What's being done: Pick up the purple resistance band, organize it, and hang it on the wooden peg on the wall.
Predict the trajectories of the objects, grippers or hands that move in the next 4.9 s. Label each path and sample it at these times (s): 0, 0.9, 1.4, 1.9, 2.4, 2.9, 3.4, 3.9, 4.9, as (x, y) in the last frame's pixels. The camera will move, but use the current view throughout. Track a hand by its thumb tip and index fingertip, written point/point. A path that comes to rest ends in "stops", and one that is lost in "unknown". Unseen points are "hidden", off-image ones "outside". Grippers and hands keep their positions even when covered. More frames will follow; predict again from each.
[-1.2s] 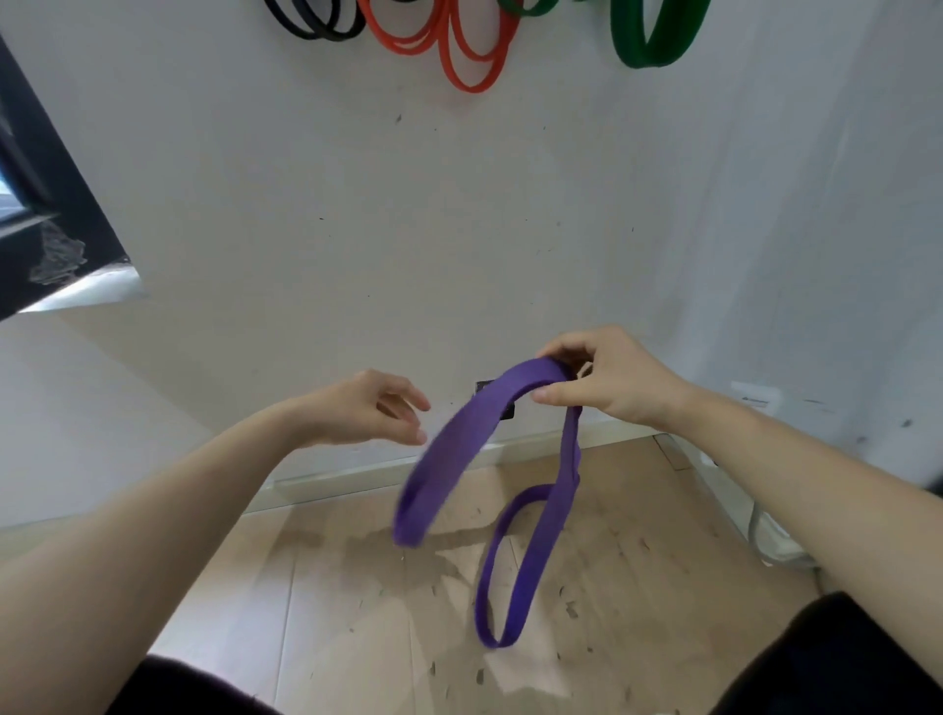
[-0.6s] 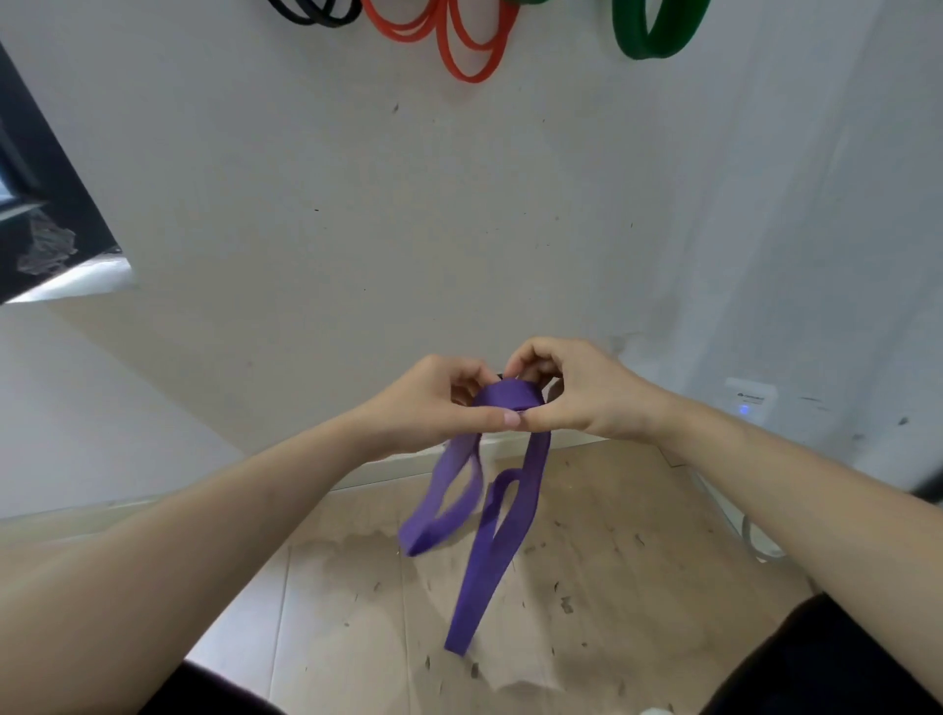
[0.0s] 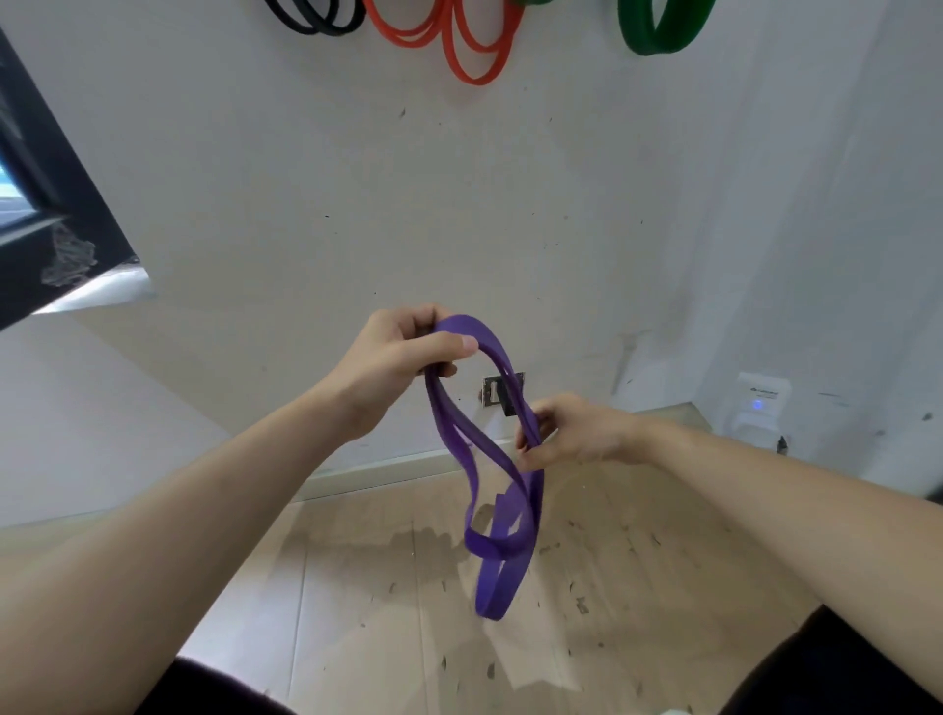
purple resistance band: (497, 450) (544, 477) (515, 457) (523, 424) (493, 432) (472, 427) (525, 375) (487, 350) (549, 429)
left hand: (474, 353)/(461, 354) (531, 436)/(519, 404) (508, 386)/(502, 368) (467, 352)/(470, 313) (501, 331)/(499, 291) (482, 288)/(477, 255) (520, 232)/(508, 199) (533, 169)/(514, 135) (543, 423)/(535, 390)
right hand: (516, 468)/(520, 453) (528, 420)/(528, 396) (530, 448)/(529, 426) (544, 392)/(548, 377) (517, 417)/(521, 396) (505, 380)/(510, 368) (486, 381)/(485, 340) (441, 395)/(442, 372) (539, 396)/(529, 356)

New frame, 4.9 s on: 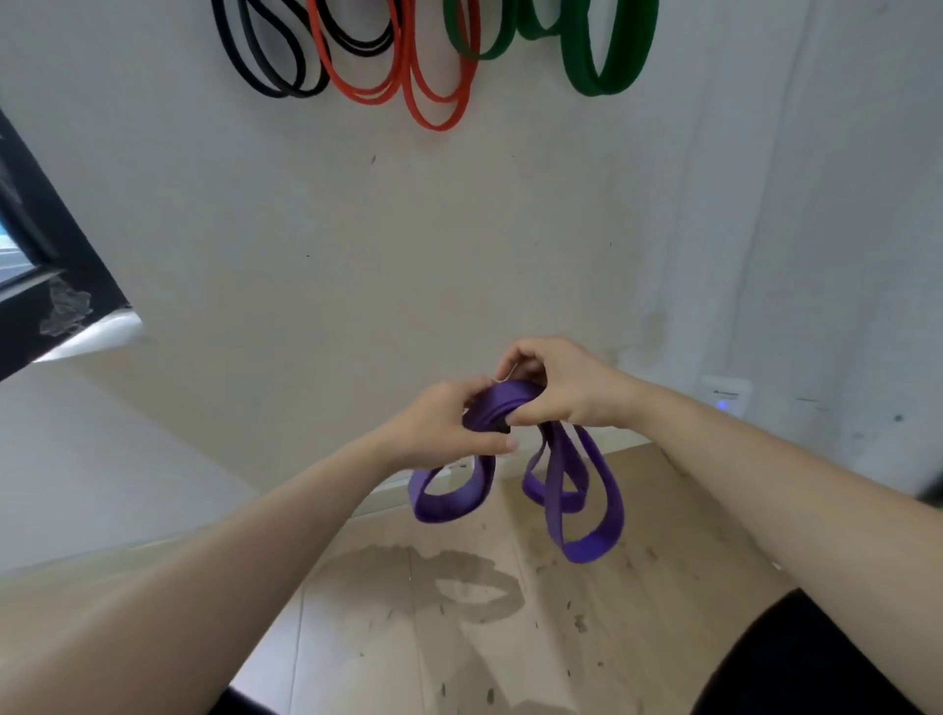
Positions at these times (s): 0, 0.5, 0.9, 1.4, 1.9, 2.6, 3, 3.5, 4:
purple resistance band: (523, 450) (480, 449) (499, 428) (460, 425) (514, 448) (548, 317) (644, 46) outside outside
left hand: (516, 445)/(508, 412) (490, 399)/(475, 393) (486, 375)/(470, 386) (470, 352)/(466, 357) (512, 394)/(504, 362) (530, 198)/(527, 161) outside outside outside
right hand: (512, 419)/(501, 380) (523, 430)/(505, 413) (502, 408)/(499, 391) (485, 403)/(480, 382) (509, 379)/(505, 329) (570, 201)/(572, 167) outside outside outside

